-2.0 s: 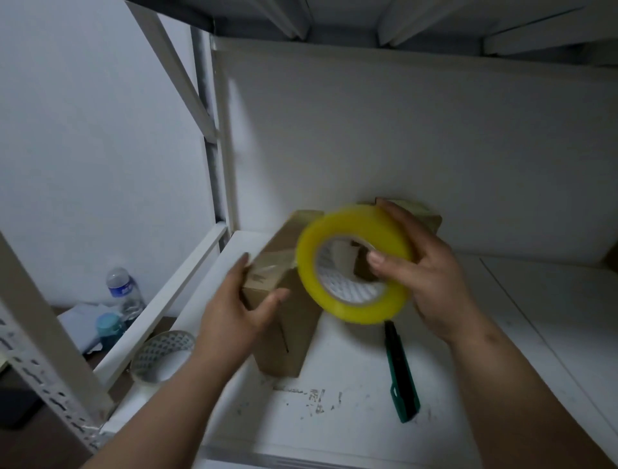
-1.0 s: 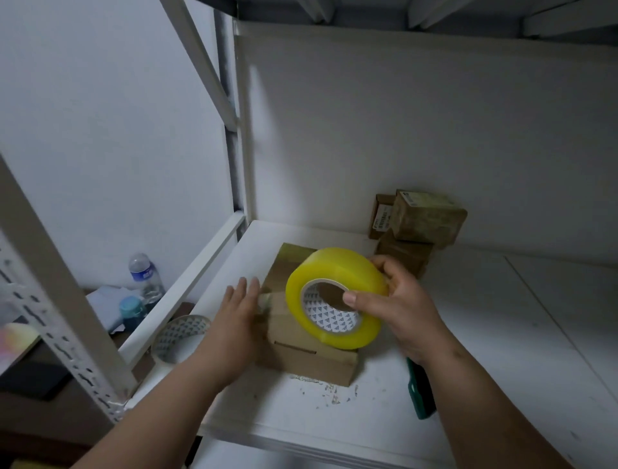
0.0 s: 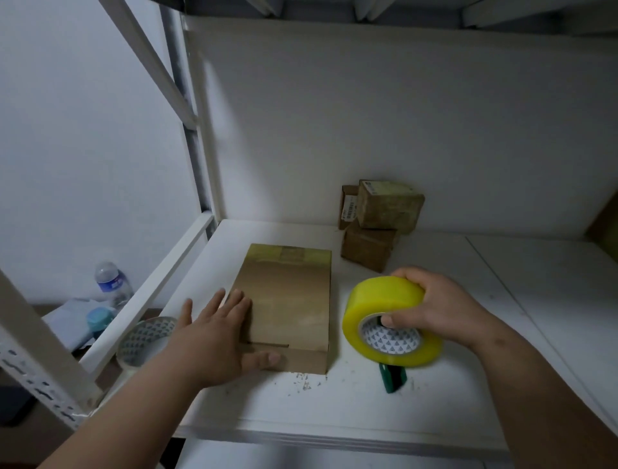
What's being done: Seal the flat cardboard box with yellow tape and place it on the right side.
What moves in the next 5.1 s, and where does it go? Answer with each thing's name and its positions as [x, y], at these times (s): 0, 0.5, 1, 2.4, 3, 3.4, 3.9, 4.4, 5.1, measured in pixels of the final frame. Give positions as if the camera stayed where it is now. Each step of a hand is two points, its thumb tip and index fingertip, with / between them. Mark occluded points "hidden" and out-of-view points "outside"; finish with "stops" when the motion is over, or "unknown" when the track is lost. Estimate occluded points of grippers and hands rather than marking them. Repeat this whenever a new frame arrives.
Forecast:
flat cardboard box: [285, 305] [291, 305] [291, 308] [279, 302] [276, 301] [306, 269] [268, 277] [252, 286] [248, 280]
yellow tape roll: [392, 321] [396, 319] [410, 316] [384, 317] [402, 319] [380, 267] [335, 243] [279, 217] [313, 298]
left hand: [280, 354]/[250, 290] [307, 366]/[283, 286] [306, 366]/[264, 273] [331, 367]/[313, 304] [331, 370]/[301, 311] [322, 301]/[296, 249] [272, 288]/[258, 253] [254, 268]/[249, 225] [211, 265]/[206, 247]
right hand: [378, 323]/[382, 282] [383, 318]/[385, 278] [391, 300]/[390, 273] [382, 292]/[381, 268] [414, 294]/[402, 267] [401, 242]/[396, 211] [365, 236]/[343, 224] [302, 193]/[304, 177] [324, 311]/[320, 256]

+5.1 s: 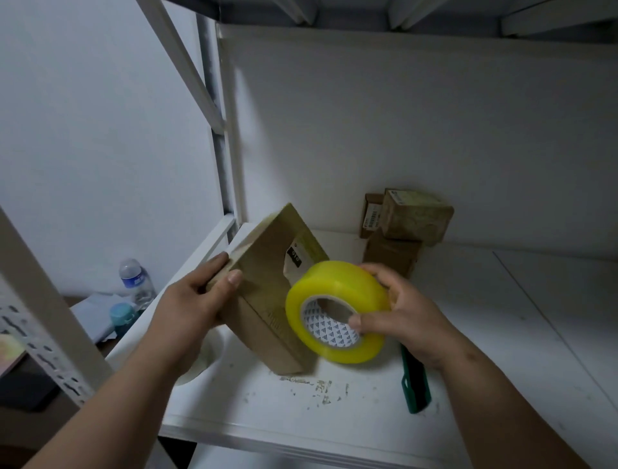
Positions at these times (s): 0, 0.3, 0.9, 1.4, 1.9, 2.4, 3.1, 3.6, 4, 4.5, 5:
flat cardboard box: [271, 288] [294, 300] [311, 314] [316, 313] [320, 312] [327, 312] [326, 309] stops
yellow tape roll: [338, 311] [347, 303] [345, 295] [367, 304] [421, 340] [419, 350] [449, 347] [422, 338] [422, 338] [419, 339] [464, 310]
left hand: [237, 272]/[231, 253] [243, 298]/[254, 294] [275, 321]/[256, 287] [312, 342]/[267, 283] [309, 341]/[271, 283] [310, 345]/[297, 289] [326, 354]/[304, 291] [325, 341]/[307, 322] [341, 356]/[323, 318] [337, 367]/[327, 331] [340, 357]/[336, 306]
right hand: [350, 326]/[347, 268] [361, 311]/[362, 261] [360, 312]/[369, 276] [384, 314]/[383, 280] [432, 340]/[418, 304] [426, 349]/[410, 310] [463, 333]/[440, 277] [322, 367]/[319, 306] [352, 372]/[356, 311] [431, 331]/[458, 344] [487, 326]/[481, 287]

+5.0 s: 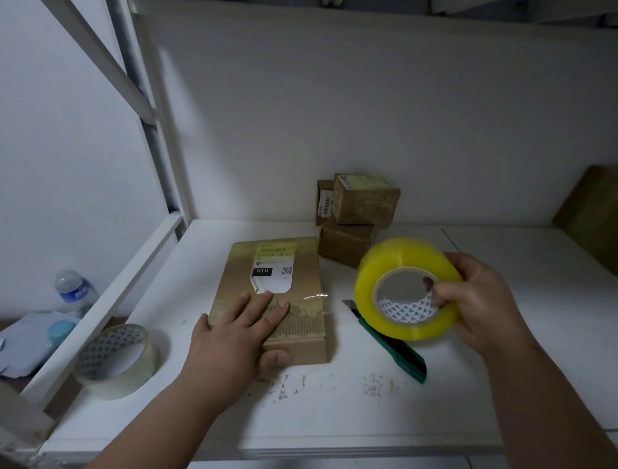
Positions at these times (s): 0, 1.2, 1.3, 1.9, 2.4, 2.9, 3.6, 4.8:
flat cardboard box: [272, 300] [238, 274] [247, 275] [252, 275] [275, 320] [277, 323] [284, 318] [269, 286]
yellow tape roll: [408, 288] [291, 245] [299, 249] [318, 296] [283, 299] [249, 300] [383, 376] [352, 313]
left hand: [288, 351]/[287, 298] [263, 294]/[209, 235] [256, 294]/[211, 236] [262, 302]/[216, 235] [234, 317]/[217, 292] [252, 350]/[235, 299] [248, 350]/[228, 295] [295, 329]/[269, 275]
right hand: [430, 301]/[423, 264] [307, 254]/[319, 203] [315, 257]/[325, 207] [331, 310]/[335, 247] [297, 319]/[306, 253] [259, 333]/[257, 278] [381, 352]/[370, 323] [357, 309]/[349, 265]

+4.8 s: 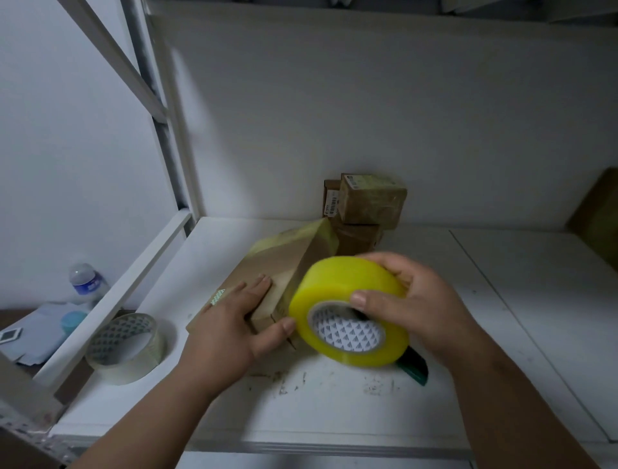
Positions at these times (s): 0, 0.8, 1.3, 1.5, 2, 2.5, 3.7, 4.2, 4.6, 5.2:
flat cardboard box: [270, 282] [222, 288] [226, 271] [224, 271] [248, 286] [258, 293] [268, 293] [268, 289] [265, 291] [263, 291]
yellow tape roll: [350, 310] [166, 197] [258, 275] [295, 327] [296, 315] [299, 298] [352, 342] [343, 327] stops
left hand: [295, 325]/[272, 272] [227, 280]/[214, 246] [213, 281]/[192, 242] [173, 265]/[167, 250] [177, 291]/[204, 293] [195, 304]/[182, 276] [255, 320]/[239, 270] [263, 342]/[258, 323] [271, 330]/[257, 304] [263, 328]/[244, 318]
right hand: [355, 307]/[349, 263] [232, 211]/[241, 202] [314, 261]/[307, 254] [308, 323]/[320, 295] [323, 328]/[319, 280] [332, 313]/[329, 263] [340, 337]/[336, 283] [265, 348]/[269, 290] [279, 344]/[291, 292] [289, 360]/[289, 308]

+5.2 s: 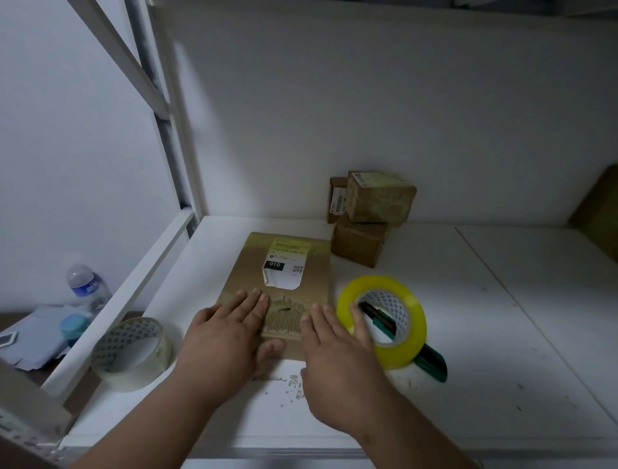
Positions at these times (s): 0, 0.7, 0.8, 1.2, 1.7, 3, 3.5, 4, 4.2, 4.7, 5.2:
flat cardboard box: [276, 293] [271, 291] [271, 290] [277, 271] [285, 261] [298, 260] stops
yellow tape roll: [381, 321] [388, 317] [394, 317] [397, 323] [387, 327] [276, 331] [265, 321] [256, 313] [256, 314] [258, 317] [242, 318]
green utility knife: [406, 341] [406, 341] [406, 341] [406, 341] [406, 341] [395, 329] [379, 297] [304, 279] [300, 279] [294, 282] [308, 290]
left hand: [278, 331]/[255, 320] [291, 329]/[274, 318] [293, 328]/[277, 310] [278, 304]/[266, 267] [279, 308]/[267, 293] [264, 290]/[279, 299] [262, 292]/[276, 301] [264, 297]/[275, 303] [269, 297]/[275, 303] [257, 294]/[271, 303] [250, 306]/[261, 311]
right hand: [307, 363]/[304, 310] [402, 325]/[408, 295] [406, 330]/[408, 289] [382, 355]/[386, 294] [331, 374]/[354, 290] [366, 327]/[363, 293] [374, 306]/[378, 286] [312, 278]/[296, 271] [311, 276]/[295, 273] [309, 277]/[293, 274] [319, 290]/[296, 282]

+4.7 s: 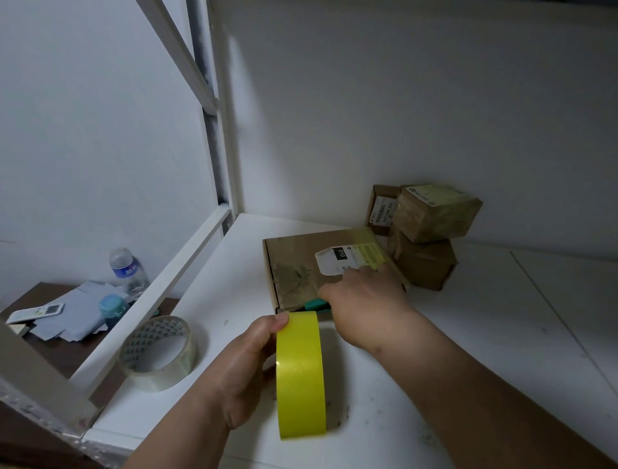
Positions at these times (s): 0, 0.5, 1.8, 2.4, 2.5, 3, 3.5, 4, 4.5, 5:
yellow tape roll: [300, 374] [292, 378] [310, 412] [314, 430] [310, 428] [309, 429] [306, 428] [306, 425] [287, 405] [242, 386]
green utility knife: [330, 304] [345, 314] [424, 384] stops
left hand: [290, 312]/[302, 319] [282, 328]/[290, 327] [302, 387]/[303, 339] [313, 419]/[313, 349] [313, 415]/[310, 348] [294, 326]/[306, 347] [300, 326]/[306, 343] [310, 336]/[306, 339] [265, 314]/[267, 332] [221, 286]/[214, 256]
right hand: [345, 296]/[328, 289] [355, 311]/[330, 298] [303, 312]/[303, 326] [319, 323]/[313, 332] [315, 316]/[310, 331] [312, 318]/[328, 275] [321, 334]/[334, 320] [321, 334]/[321, 346] [310, 343]/[320, 309] [205, 429]/[233, 399]

